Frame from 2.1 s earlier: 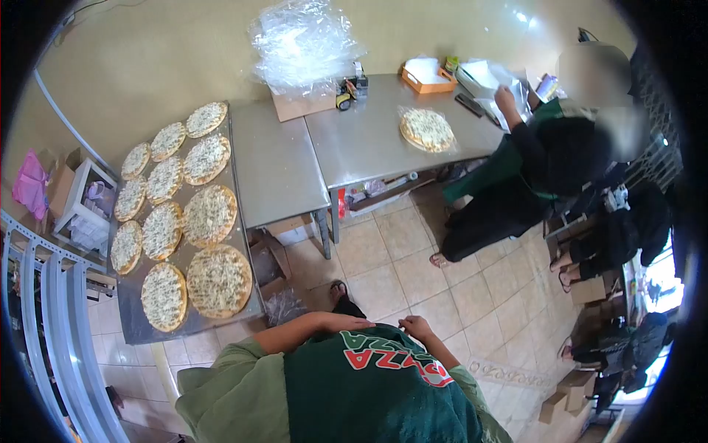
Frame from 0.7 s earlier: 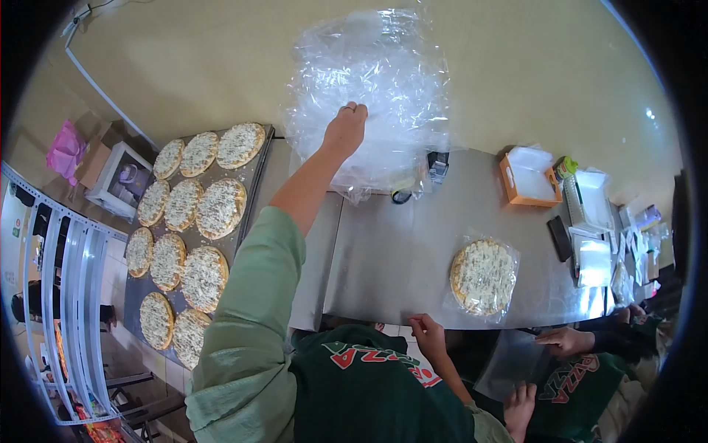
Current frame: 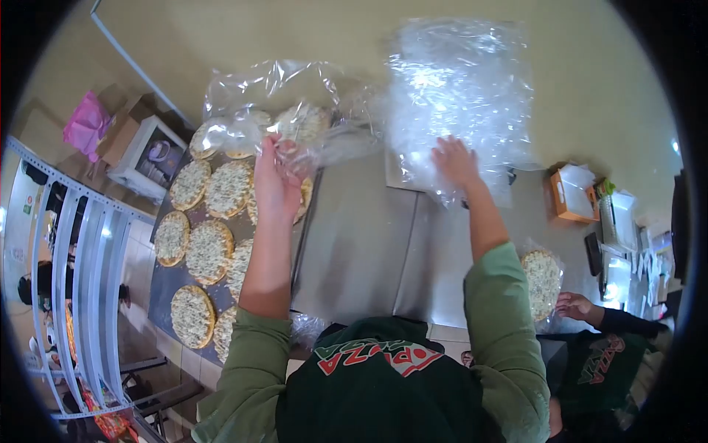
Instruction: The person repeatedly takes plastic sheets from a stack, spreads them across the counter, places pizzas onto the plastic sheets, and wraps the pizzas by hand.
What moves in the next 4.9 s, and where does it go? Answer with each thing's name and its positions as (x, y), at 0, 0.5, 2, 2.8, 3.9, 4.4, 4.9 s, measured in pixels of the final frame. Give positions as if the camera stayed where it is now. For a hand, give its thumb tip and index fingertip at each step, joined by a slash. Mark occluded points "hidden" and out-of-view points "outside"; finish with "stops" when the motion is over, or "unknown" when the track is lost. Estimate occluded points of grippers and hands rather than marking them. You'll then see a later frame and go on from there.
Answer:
clear plastic sheet: (290, 114) (373, 221) (376, 267) (371, 261) (402, 284) (401, 290) (403, 280)
left hand: (267, 142)/(280, 138) (284, 233)/(283, 228) (367, 253)/(368, 247) (387, 268)/(391, 275) (383, 275)/(380, 256) (399, 295)/(402, 254) (398, 297)/(396, 259)
right hand: (433, 151)/(441, 137) (395, 236)/(392, 229) (542, 242)/(530, 252) (416, 276)/(414, 269) (497, 271)/(496, 271) (461, 275)/(460, 254) (448, 295)/(451, 262)

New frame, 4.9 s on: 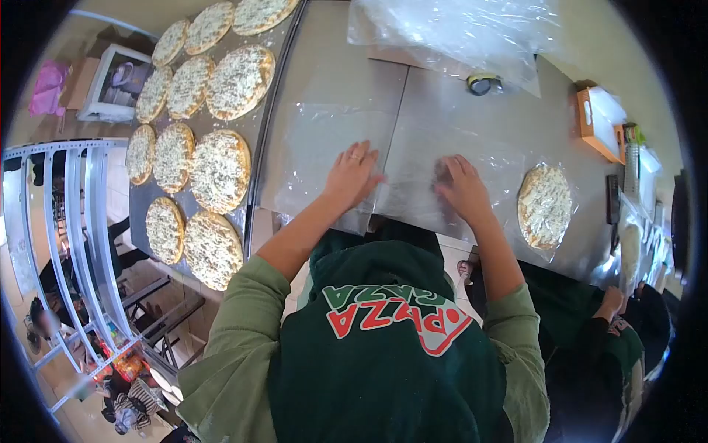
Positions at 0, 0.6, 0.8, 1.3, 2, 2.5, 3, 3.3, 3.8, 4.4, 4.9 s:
round cheese pizza: (220, 171) (220, 171) (219, 171) (215, 165) (405, 173) (409, 166) stops
clear plastic sheet: (393, 172) (391, 174) (391, 174) (391, 174) (391, 174) (391, 174) (397, 170) (414, 172) (402, 172) (415, 175) (413, 174)
left hand: (380, 192)/(378, 145) (242, 206)/(239, 197) (223, 215)/(232, 208) (195, 181)/(203, 161) (375, 147)/(401, 147) (345, 145)/(371, 153) (297, 114)/(294, 107) (321, 132)/(318, 109) (426, 165)/(439, 139) (471, 190)/(509, 148) (472, 189)/(510, 145)
right hand: (442, 197)/(449, 155) (453, 207)/(450, 166) (452, 205)/(448, 164) (456, 196)/(457, 165) (480, 202)/(482, 187) (400, 201)/(400, 189) (279, 201)/(277, 193) (413, 211)/(411, 210) (471, 205)/(499, 200) (501, 223)/(504, 220) (504, 217)/(500, 219)

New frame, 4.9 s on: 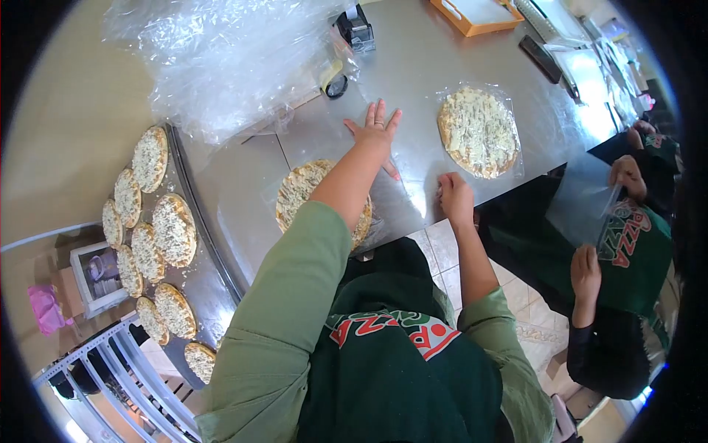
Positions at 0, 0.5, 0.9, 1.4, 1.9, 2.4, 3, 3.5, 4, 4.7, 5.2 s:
round cheese pizza: (322, 207) (322, 207) (322, 207) (325, 209) (384, 180) (475, 132) stops
clear plastic sheet: (348, 199) (330, 212) (327, 216) (325, 211) (383, 182) (475, 132) stops
clear plastic sheet: hidden hidden hidden hidden hidden hidden (125, 113) (181, 191) (327, 223) (354, 218) (264, 254)
left hand: (393, 181)/(398, 112) (324, 206)/(311, 174) (293, 203)/(284, 175) (273, 233)/(261, 221) (341, 193)/(333, 183) (238, 33)/(218, 20) (104, 138)/(109, 132) (151, 231)/(158, 223) (253, 236)/(232, 233) (301, 227)/(294, 223) (188, 248)/(192, 241)
right hand: (443, 178)/(443, 181) (409, 191)/(409, 177) (329, 259)/(316, 240) (354, 187)/(362, 177) (411, 166)/(412, 152) (479, 137)/(492, 113) (205, 94)/(203, 67) (194, 272)/(160, 254) (348, 195)/(343, 198) (297, 231)/(270, 224) (232, 237)/(236, 228)

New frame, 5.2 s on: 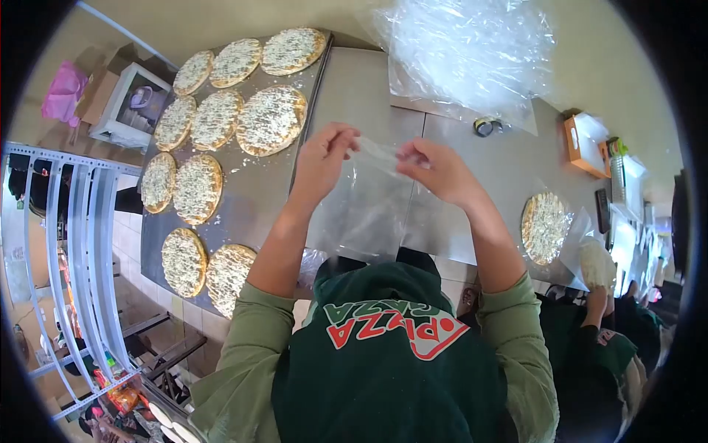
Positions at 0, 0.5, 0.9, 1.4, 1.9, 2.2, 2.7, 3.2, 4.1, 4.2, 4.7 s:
round cheese pizza: (232, 279) (232, 279) (232, 279) (232, 279) (232, 279) (232, 279) (232, 279) (232, 279) (248, 261) (264, 249) (435, 209)
clear plastic sheet: (363, 199) (357, 174) (394, 183) (398, 215) (409, 214) (410, 213) (418, 218) (409, 213) stops
left hand: (357, 138)/(359, 136) (375, 169)/(374, 172) (363, 166)/(367, 188) (311, 182)/(311, 192) (398, 228)/(404, 188) (385, 220)/(381, 168) (378, 244)/(367, 200) (251, 298)/(241, 293) (229, 265)/(238, 244) (243, 249)/(256, 229) (415, 188)/(435, 186)
right hand: (405, 163)/(406, 159) (395, 167)/(394, 170) (452, 183)/(448, 182) (503, 201)/(504, 198) (466, 236)/(467, 191) (483, 235)/(479, 186) (469, 250)/(468, 200) (489, 219)/(477, 196) (476, 232)/(486, 208) (478, 233)/(490, 210) (489, 223)/(495, 210)

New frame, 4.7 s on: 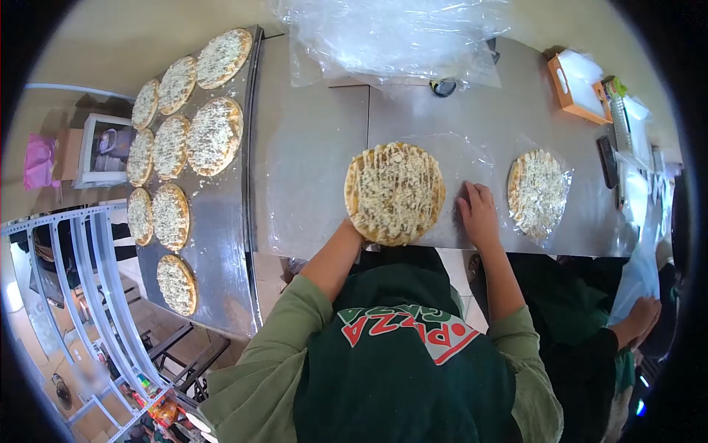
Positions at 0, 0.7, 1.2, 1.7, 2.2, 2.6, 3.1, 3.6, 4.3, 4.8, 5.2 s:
round cheese pizza: (395, 194) (369, 192) (369, 192) (369, 192) (369, 192) (369, 192) (369, 192) (370, 191) (520, 196) (536, 196) (536, 196)
clear plastic sheet: (387, 194) (384, 190) (379, 188) (386, 192) (396, 194) (391, 195) (370, 195) (367, 194) (520, 196) (536, 196) (536, 196)
clear plastic sheet: hidden hidden hidden hidden hidden hidden hidden hidden hidden (393, 10) (346, 9)
left hand: (365, 176)/(389, 168) (284, 175)/(277, 163) (232, 139)/(236, 125) (386, 196)/(389, 162) (454, 204)/(481, 152) (477, 164)/(484, 111) (386, 201)/(400, 170) (298, 182)/(299, 172) (473, 103)/(482, 80) outside (367, 15)/(351, 7)
right hand: (462, 201)/(469, 183) (285, 261)/(277, 252) (352, 232)/(356, 228) (442, 231)/(461, 228) (480, 225)/(484, 217) (478, 219)/(482, 210) (356, 241)/(354, 218) (413, 181)/(421, 178) (549, 206)/(552, 189) (552, 154)/(566, 139) (408, 0)/outside

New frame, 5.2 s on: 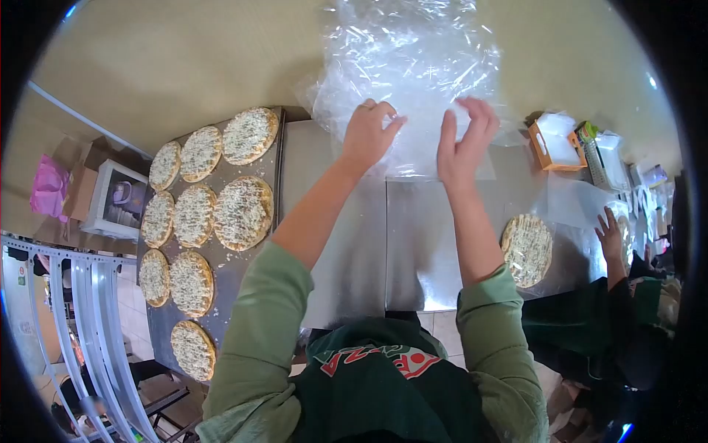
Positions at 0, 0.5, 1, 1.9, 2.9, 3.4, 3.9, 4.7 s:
clear plastic sheet: (387, 116) (257, 149) (307, 230) (278, 323) (348, 274) (386, 284) (395, 283) (372, 273)
left hand: (401, 122)/(389, 113) (224, 150)/(257, 149) (282, 273)/(302, 263) (284, 301)/(280, 298) (345, 271)/(355, 272) (288, 266)/(297, 287) (324, 280)/(316, 271) (353, 299)/(343, 272)
right hand: (442, 120)/(448, 105) (396, 116)/(402, 108) (358, 281)/(356, 252) (350, 288)/(341, 252) (390, 276)/(386, 271) (466, 239)/(464, 242) (475, 230)/(478, 213) (446, 245)/(447, 244)

